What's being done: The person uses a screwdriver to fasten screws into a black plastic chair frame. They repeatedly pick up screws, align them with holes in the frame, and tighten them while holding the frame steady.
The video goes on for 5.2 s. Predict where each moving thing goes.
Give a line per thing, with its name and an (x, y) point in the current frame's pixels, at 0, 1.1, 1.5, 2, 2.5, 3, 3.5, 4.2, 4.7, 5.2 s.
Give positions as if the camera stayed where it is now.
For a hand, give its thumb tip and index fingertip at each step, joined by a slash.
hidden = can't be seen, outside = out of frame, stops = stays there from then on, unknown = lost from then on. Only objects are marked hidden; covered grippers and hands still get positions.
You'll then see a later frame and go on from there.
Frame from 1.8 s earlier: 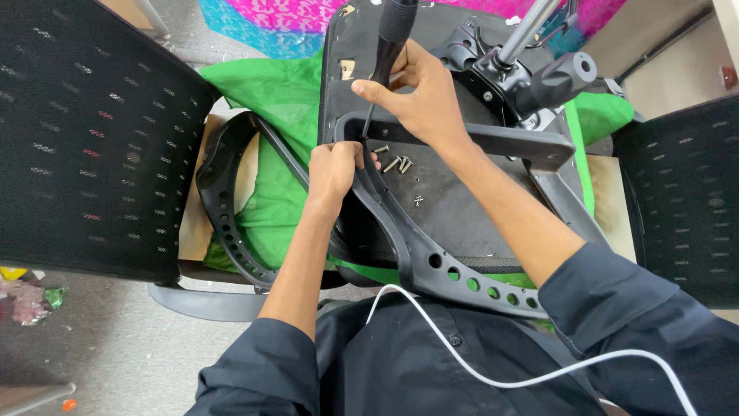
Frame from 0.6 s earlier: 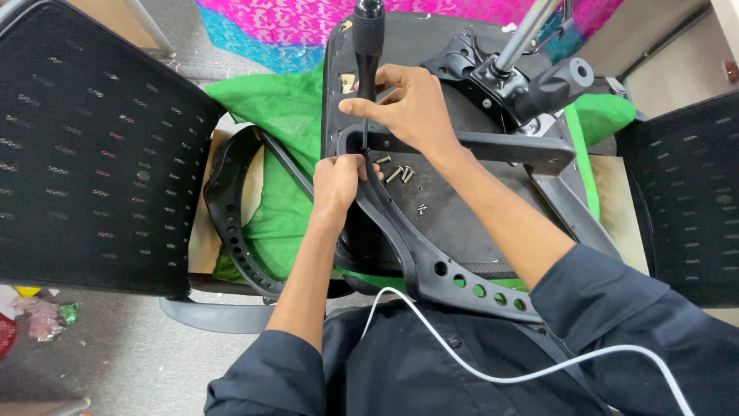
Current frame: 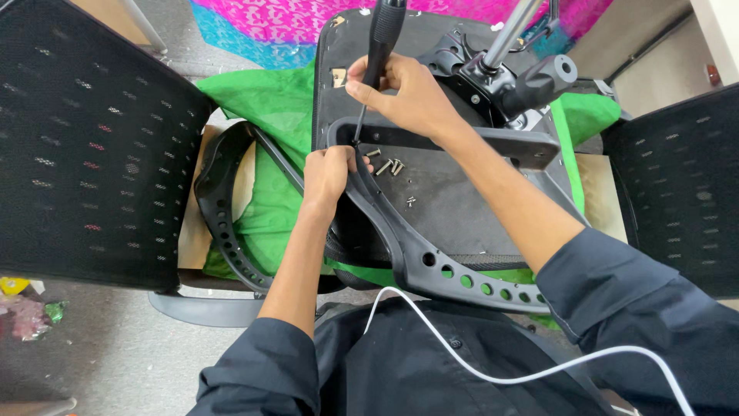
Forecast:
black-handled screwdriver: (378, 55) (359, 64) (366, 64) (370, 63) (353, 66) (350, 73) (355, 79) (357, 67) (367, 59) (365, 55)
right hand: (351, 87)/(354, 79) outside/(347, 11) outside/(352, 28) outside/(365, 32) outside/(329, 27) (334, 6)/(328, 35) (335, 16)/(348, 56) outside/(339, 36) outside/(361, 34) outside/(344, 6)

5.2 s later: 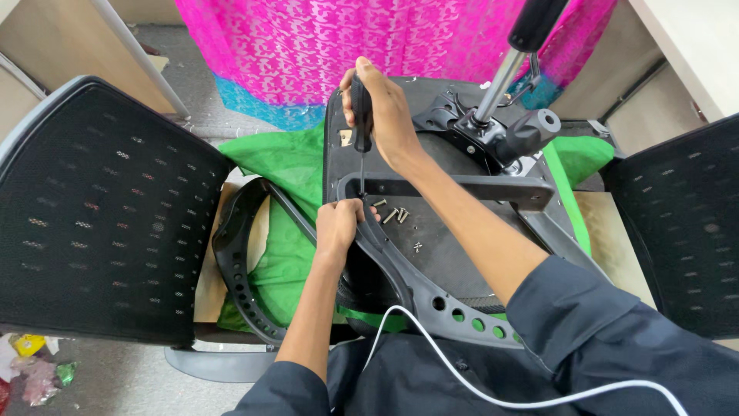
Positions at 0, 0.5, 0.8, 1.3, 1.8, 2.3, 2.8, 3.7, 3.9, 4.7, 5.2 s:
black-handled screwdriver: (363, 127) (367, 132) (368, 133) (364, 144) (492, 197) (499, 232) (499, 236) (502, 235) (521, 238) (526, 229) (527, 230)
left hand: (357, 213)/(366, 217) (356, 213)/(367, 215) (357, 211)/(365, 217) (359, 210)/(366, 217) (354, 205)/(353, 212) (412, 234)/(419, 221) (411, 252)/(415, 244) (421, 244)/(421, 242) (429, 243)/(426, 239) (427, 249)/(423, 209) (425, 251)/(420, 209)
right hand: (363, 62)/(343, 89) (366, 75)/(355, 112) (366, 71)/(362, 107) (338, 139)/(350, 131) (520, 175)/(509, 173) (540, 216)/(524, 225) (542, 219)/(525, 227) (547, 220)/(529, 230) (573, 223)/(552, 233) (586, 210)/(564, 213) (585, 211)/(564, 212)

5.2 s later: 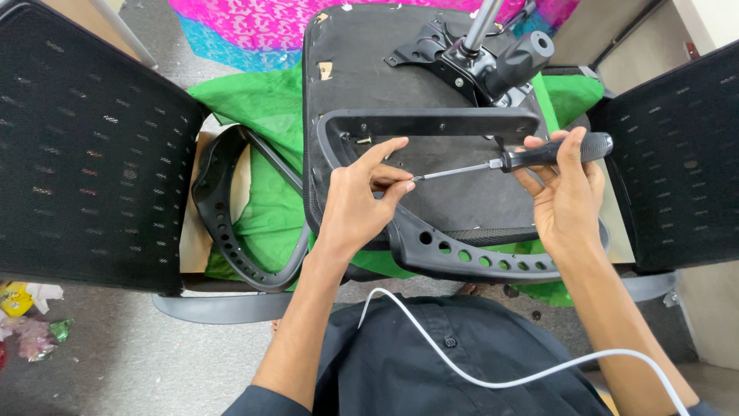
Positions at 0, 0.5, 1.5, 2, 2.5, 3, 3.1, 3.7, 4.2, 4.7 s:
black-handled screwdriver: (517, 159) (513, 162) (519, 162) (511, 147) (428, 109) (405, 98) (404, 98) (403, 100) (395, 103) (388, 106)
small metal screw: (416, 179) (415, 179) (409, 186) (403, 178) (370, 176) (368, 175) stops
left hand: (410, 183)/(405, 137) (407, 185)/(405, 140) (402, 191)/(405, 138) (387, 182)/(367, 125) (347, 174)/(356, 157) stops
right hand: (581, 134)/(557, 139) (576, 133)/(550, 144) (568, 150)/(561, 128) (551, 131)/(549, 115) (420, 90)/(438, 72) (387, 82)/(406, 63) (388, 81)/(407, 63) (386, 91)/(407, 69) (384, 127)/(388, 87) (376, 138)/(373, 102)

